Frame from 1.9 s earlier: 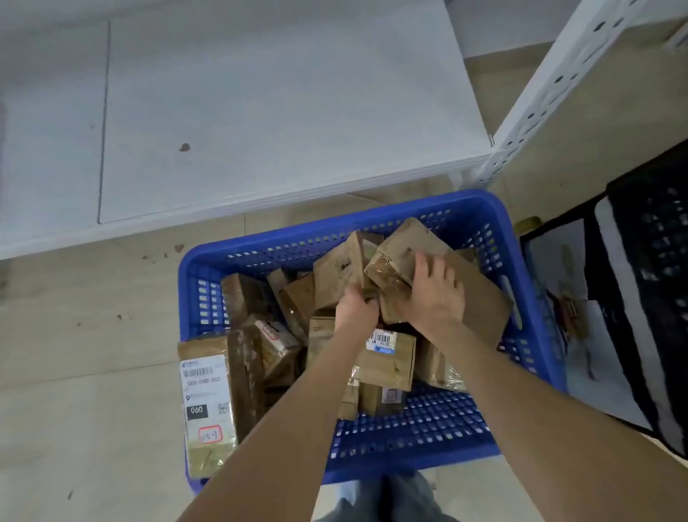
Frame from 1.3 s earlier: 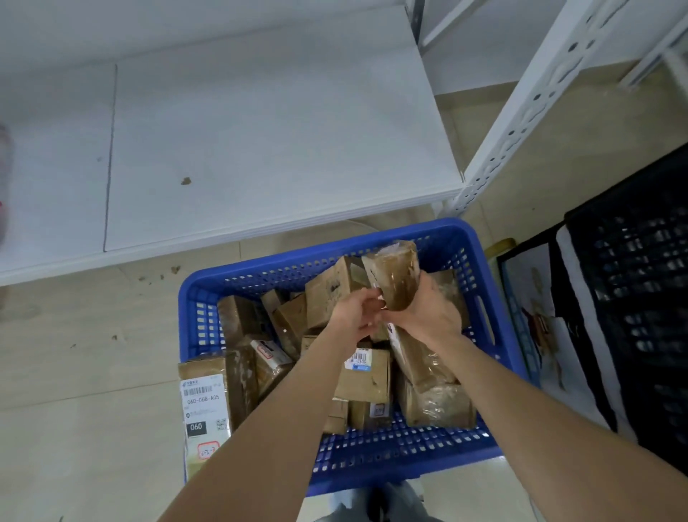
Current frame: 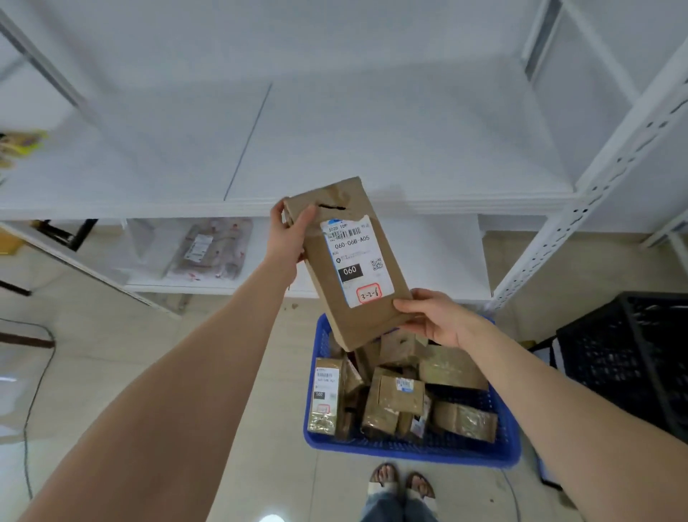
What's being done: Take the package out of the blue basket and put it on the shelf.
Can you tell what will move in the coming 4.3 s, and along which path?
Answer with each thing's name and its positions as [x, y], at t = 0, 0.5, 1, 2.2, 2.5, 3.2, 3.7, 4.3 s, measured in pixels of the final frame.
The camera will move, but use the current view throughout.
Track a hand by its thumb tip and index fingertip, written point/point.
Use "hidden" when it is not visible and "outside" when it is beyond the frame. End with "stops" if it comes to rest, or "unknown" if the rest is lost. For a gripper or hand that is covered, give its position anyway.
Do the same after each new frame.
tall cardboard box with black mark: [349, 264] [339, 201] [317, 124] hidden hidden hidden hidden outside
left hand: [315, 208]/[295, 201] [297, 140]/[277, 128] [253, 24]/[227, 15] unknown
right hand: [391, 308]/[392, 302] [378, 263]/[384, 261] [370, 212]/[399, 208] outside unknown

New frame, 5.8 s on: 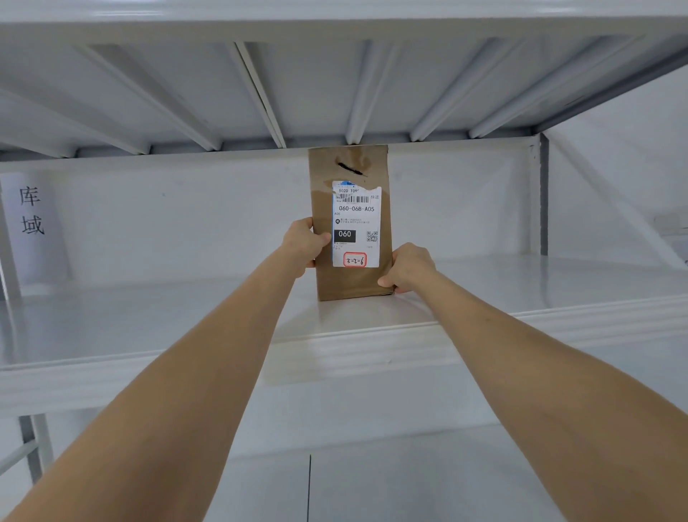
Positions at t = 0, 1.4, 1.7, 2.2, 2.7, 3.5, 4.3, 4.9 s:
tall cardboard box with black mark: [350, 223] [348, 221] [351, 240] stops
left hand: [327, 234]/[326, 225] [336, 248]/[318, 226] [429, 283]/[413, 258] outside outside outside outside outside
right hand: [381, 283]/[386, 273] [404, 271]/[414, 247] [492, 308]/[498, 272] outside outside outside outside outside

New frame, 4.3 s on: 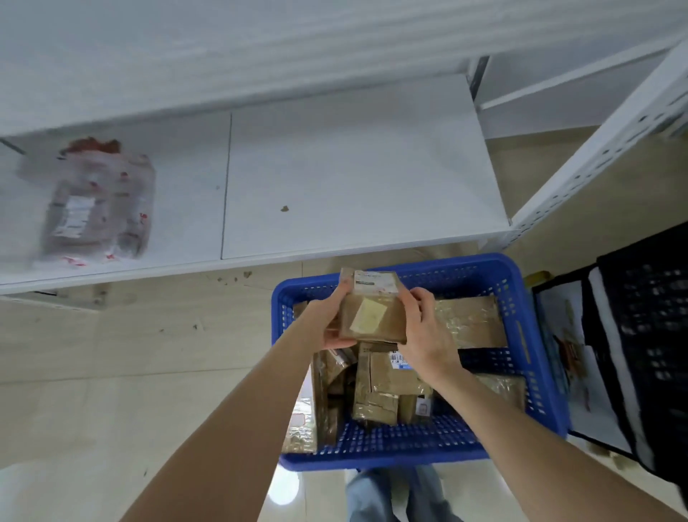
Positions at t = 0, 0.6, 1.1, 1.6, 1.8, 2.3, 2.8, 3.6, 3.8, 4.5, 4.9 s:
short wide cardboard box with label: [372, 307] [332, 224] [204, 64] hidden hidden hidden hidden hidden hidden hidden hidden
left hand: [358, 285]/[351, 307] [288, 272]/[300, 274] outside unknown
right hand: [394, 344]/[402, 287] [381, 316]/[372, 308] [339, 239]/[348, 194] unknown

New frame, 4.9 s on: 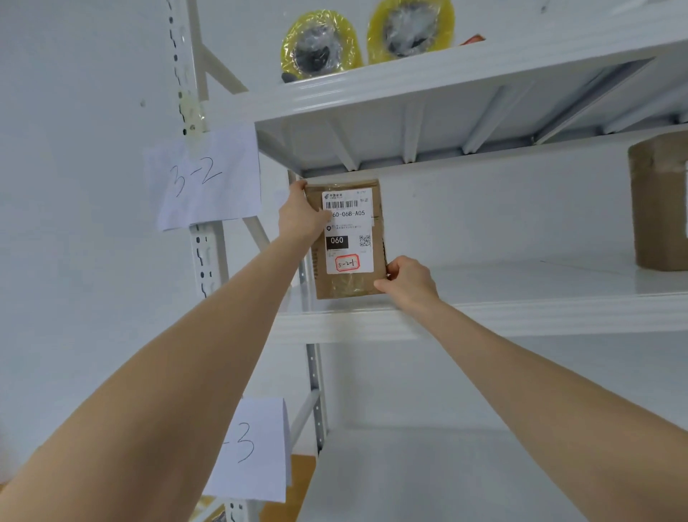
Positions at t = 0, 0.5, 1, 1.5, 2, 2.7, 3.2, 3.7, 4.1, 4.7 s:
short wide cardboard box with label: [347, 239] [348, 253] [350, 251] [350, 252] [351, 252] [352, 250] [340, 249] stops
left hand: [326, 213]/[307, 184] [326, 236]/[308, 205] [327, 236]/[309, 207] [328, 238]/[311, 209] [331, 237]/[316, 209] [331, 237]/[310, 207] [374, 236]/[372, 208] [625, 336]/[636, 303] outside outside
right hand: [379, 282]/[384, 274] [377, 297]/[380, 292] [374, 296]/[380, 292] [369, 293]/[375, 287] [370, 289]/[376, 283] [369, 289]/[379, 281] [405, 273]/[423, 252] [684, 376]/outside outside outside

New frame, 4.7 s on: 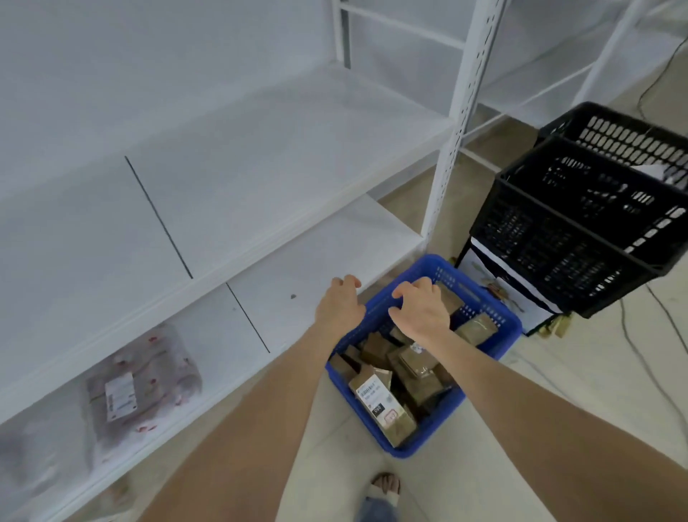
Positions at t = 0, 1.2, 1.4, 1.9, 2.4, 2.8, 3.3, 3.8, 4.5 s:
narrow taped cardboard box with label: [383, 406] [388, 394] [384, 368] [399, 259] [427, 149] [428, 71] outside hidden hidden
left hand: [357, 302]/[356, 282] [369, 393]/[372, 391] [374, 369]/[366, 357] [380, 267]/[367, 260] [393, 157]/[374, 156] [371, 94]/[361, 81] outside outside outside
right hand: [393, 302]/[396, 288] [386, 390]/[381, 382] [386, 364]/[384, 357] [393, 243]/[394, 250] [412, 137]/[406, 150] [400, 62]/[402, 82] outside outside outside

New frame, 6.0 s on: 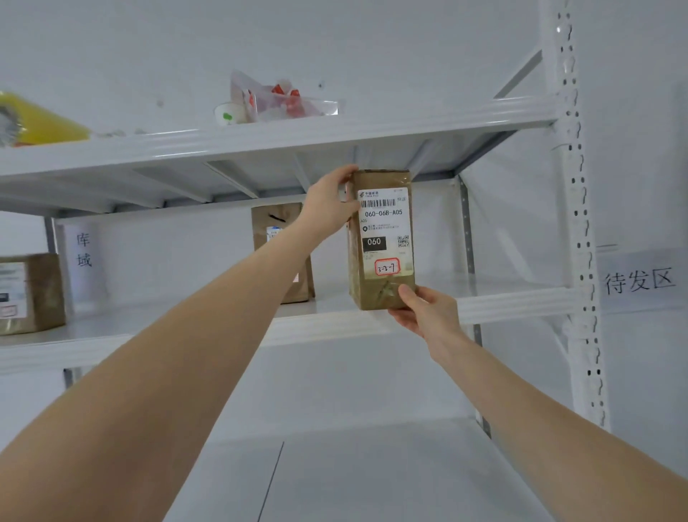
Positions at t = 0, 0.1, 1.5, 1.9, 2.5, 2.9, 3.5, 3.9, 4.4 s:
narrow taped cardboard box with label: [383, 239] [382, 241] [348, 239] [340, 256] stops
left hand: [357, 203]/[354, 169] [353, 208]/[355, 170] [328, 212]/[328, 178] [327, 237]/[327, 200] [328, 239]/[330, 200] [327, 239]/[329, 202] [327, 242]/[330, 208] stops
right hand: [399, 288]/[400, 286] [399, 287]/[399, 286] [365, 275]/[365, 277] [352, 290]/[363, 296] [353, 294]/[364, 273] [354, 284]/[344, 253] [351, 277]/[345, 256] stops

